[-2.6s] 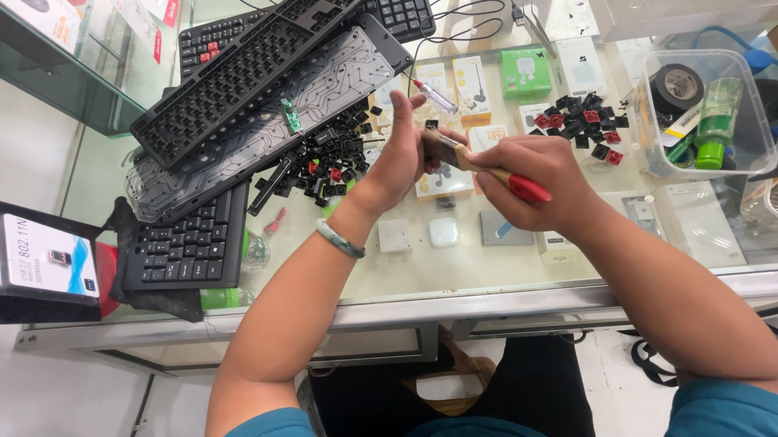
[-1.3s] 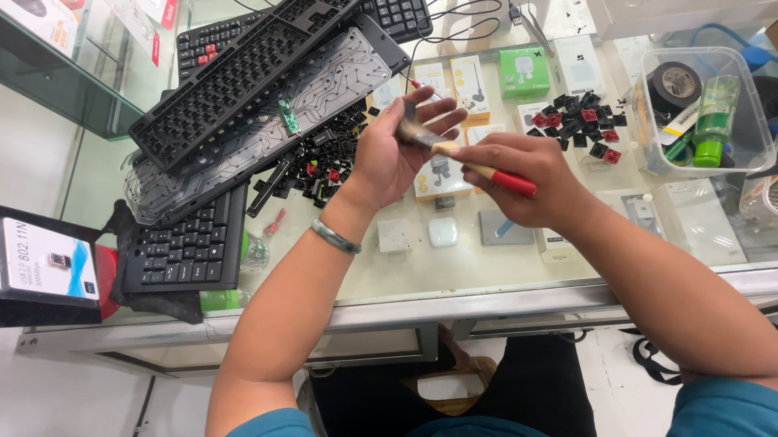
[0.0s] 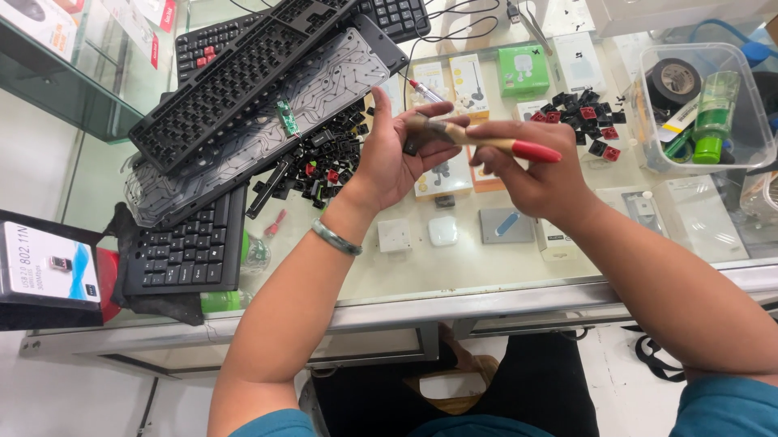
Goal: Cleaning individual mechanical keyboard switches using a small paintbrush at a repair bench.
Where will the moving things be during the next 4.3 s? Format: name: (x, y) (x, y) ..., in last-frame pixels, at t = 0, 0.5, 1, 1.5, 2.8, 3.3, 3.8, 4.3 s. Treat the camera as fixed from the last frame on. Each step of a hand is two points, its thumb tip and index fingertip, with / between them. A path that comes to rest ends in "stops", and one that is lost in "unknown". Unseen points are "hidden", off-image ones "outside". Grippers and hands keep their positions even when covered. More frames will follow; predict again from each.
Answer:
red-tipped wooden paintbrush: (480, 138) (478, 151) (467, 160) (504, 134) (494, 131) (480, 146) (520, 140) (514, 149)
wide black keycap: (411, 136) (406, 129) (410, 132) (411, 129) (427, 126) (421, 118) (428, 123) (429, 123)
left hand: (371, 91)/(452, 105) (353, 91)/(435, 99) (358, 88)/(432, 107) (404, 109)/(429, 104) (418, 112)/(421, 86) (418, 106)/(420, 85) stops
right hand: (486, 149)/(469, 135) (478, 160)/(464, 150) (465, 169)/(452, 159) (507, 142)/(484, 132) (492, 128)/(484, 123) (479, 146)/(474, 140) (522, 131)/(508, 133) (513, 137)/(502, 151)

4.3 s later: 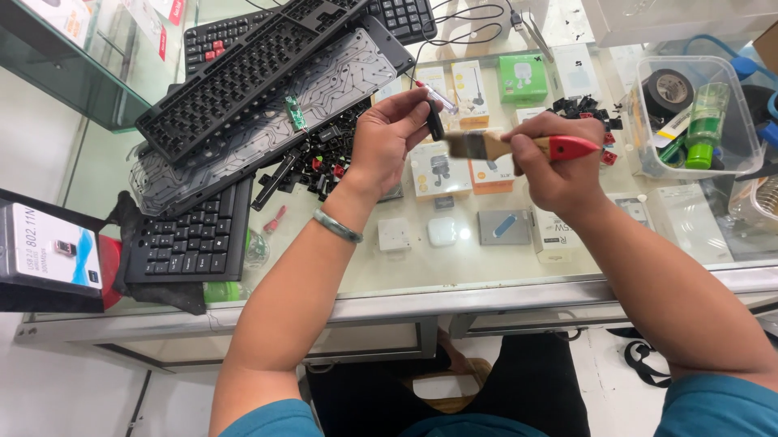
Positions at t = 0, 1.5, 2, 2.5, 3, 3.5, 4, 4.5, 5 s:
red-tipped wooden paintbrush: (518, 147) (599, 50) (547, 79) (537, 100) (525, 122) (503, 136) (490, 143) (506, 136) (516, 130)
small black keycap: hidden hidden hidden (403, 116) (444, 142) (432, 133) (421, 131) (437, 134) (439, 125)
left hand: (427, 104)/(424, 89) (325, 133)/(328, 124) (326, 136)/(335, 135) (398, 127)/(400, 120) (439, 150)/(436, 141) (440, 144)/(436, 120) (437, 145)/(440, 93) (437, 145)/(441, 95) (440, 115)/(436, 116)
right hand: (518, 135)/(506, 149) (547, 77)/(564, 46) (518, 101)/(515, 82) (557, 123)/(518, 82) (525, 120)/(514, 110) (502, 133)/(494, 128) (487, 142)/(483, 137) (498, 135)/(494, 130) (516, 129)/(503, 120)

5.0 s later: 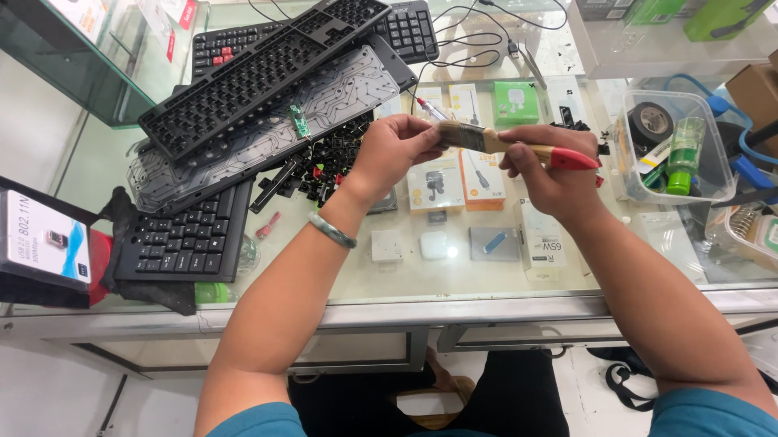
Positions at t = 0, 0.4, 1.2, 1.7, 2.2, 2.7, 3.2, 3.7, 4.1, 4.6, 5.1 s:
red-tipped wooden paintbrush: (514, 146) (514, 135) (509, 146) (507, 138) (518, 134) (499, 151) (494, 159) (510, 138) (498, 152) (456, 135) (588, 97)
small black keycap: (440, 138) (439, 131) (421, 145) (438, 149) (441, 153) (433, 157) (433, 156) (438, 149) (435, 151) (442, 162) hidden
left hand: (442, 129)/(437, 131) (438, 120)/(437, 124) (418, 134)/(423, 110) (436, 160)/(435, 85) (439, 155)/(429, 77) (426, 163)/(429, 73) (429, 159)/(428, 75) (429, 155)/(415, 70) (434, 156)/(406, 68) (449, 163)/(409, 86) (306, 143)/(331, 134)
right hand: (515, 145)/(502, 137) (516, 134)/(503, 127) (509, 143)/(496, 137) (501, 135)/(496, 132) (515, 133)/(505, 126) (494, 151)/(486, 148) (487, 160)/(482, 156) (498, 140)/(495, 127) (486, 156)/(481, 145) (449, 168)/(441, 157) (577, 120)/(575, 108)

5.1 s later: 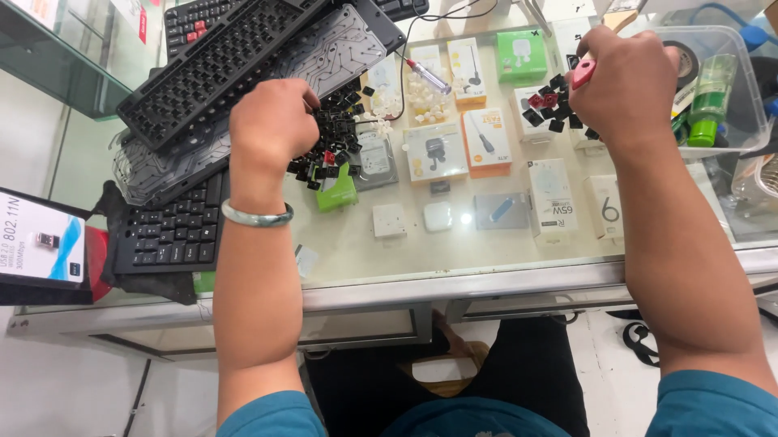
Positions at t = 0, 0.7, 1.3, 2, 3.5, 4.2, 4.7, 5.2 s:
red-tipped wooden paintbrush: (602, 42) (564, 41) (512, 98) (516, 113) (523, 103) (478, 118) (487, 106) (503, 100)
small black keycap: hidden hidden (433, 93) (430, 96) (426, 98) (406, 102) (430, 97) (435, 88)
left hand: (288, 123)/(316, 111) (352, 138)/(350, 132) (427, 100)/(435, 77) (432, 101)/(428, 72) (431, 82)/(436, 77) (405, 73)/(420, 85) (426, 100)/(413, 60) (435, 93)/(424, 63)
right hand: (589, 72)/(587, 57) (531, 56)/(533, 49) (505, 117)/(499, 79) (515, 114)/(497, 106) (529, 96)/(507, 95) (481, 116)/(459, 110) (482, 108)/(473, 97) (499, 103)/(490, 92)

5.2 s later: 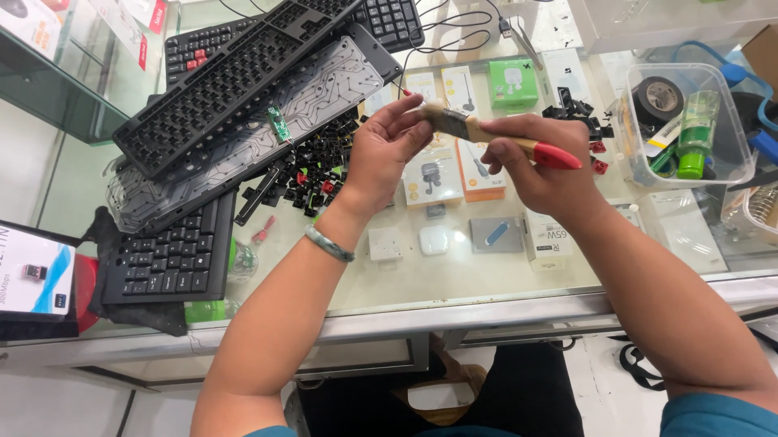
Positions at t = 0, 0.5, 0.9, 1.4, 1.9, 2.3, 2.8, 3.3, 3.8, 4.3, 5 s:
red-tipped wooden paintbrush: (496, 137) (495, 136) (516, 126) (508, 143) (528, 141) (531, 121) (496, 143) (508, 139) (503, 149) (523, 126) (515, 105)
small black keycap: (429, 120) (425, 122) (432, 123) (422, 117) (425, 116) (434, 129) (427, 121) (428, 123) (419, 117) (424, 115) (457, 143)
left hand: (430, 125)/(418, 96) (422, 126)/(417, 103) (428, 126)/(425, 102) (420, 116)/(420, 102) (425, 127)/(419, 103) (442, 144)/(432, 114) (431, 133)/(418, 104) (428, 129)/(422, 101) (418, 123)/(408, 94) (423, 127)/(410, 92) (459, 158)/(452, 97)
right hand: (493, 140)/(484, 129) (495, 139)/(482, 127) (519, 123)/(501, 115) (511, 136)/(492, 134) (530, 130)/(512, 136) (538, 112)/(511, 112) (483, 151)/(480, 132) (502, 146)/(492, 126) (498, 142)/(485, 140) (519, 119)/(502, 117) (457, 152)/(471, 137)

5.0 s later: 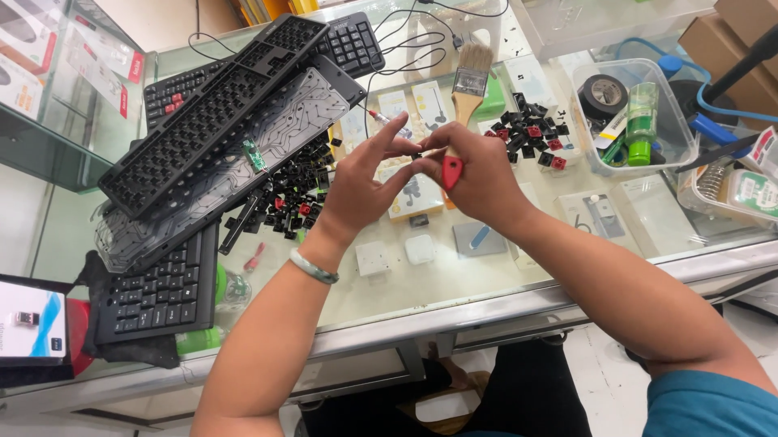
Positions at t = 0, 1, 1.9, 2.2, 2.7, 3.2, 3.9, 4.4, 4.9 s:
red-tipped wooden paintbrush: (463, 115) (521, 83) (442, 154) (444, 145) (438, 166) (441, 157) (447, 132) (446, 136) (480, 127)
small black keycap: hidden hidden (361, 154) (373, 139) (373, 145) (373, 143) (413, 156) (416, 162) (404, 152)
left hand: (420, 169)/(404, 114) (305, 197)/(320, 191) (354, 159)/(364, 139) (369, 143)/(373, 128) (371, 147)/(373, 123) (370, 144)/(364, 114) (407, 162)/(416, 138) (417, 176)/(418, 143) (406, 167)/(403, 142)
right hand: (417, 164)/(428, 149) (483, 105)/(497, 87) (447, 166)/(426, 143) (434, 162)/(428, 131) (434, 177)/(422, 159) (442, 171)/(428, 148) (417, 167)/(429, 144) (424, 172)/(427, 141) (494, 122)/(461, 114)

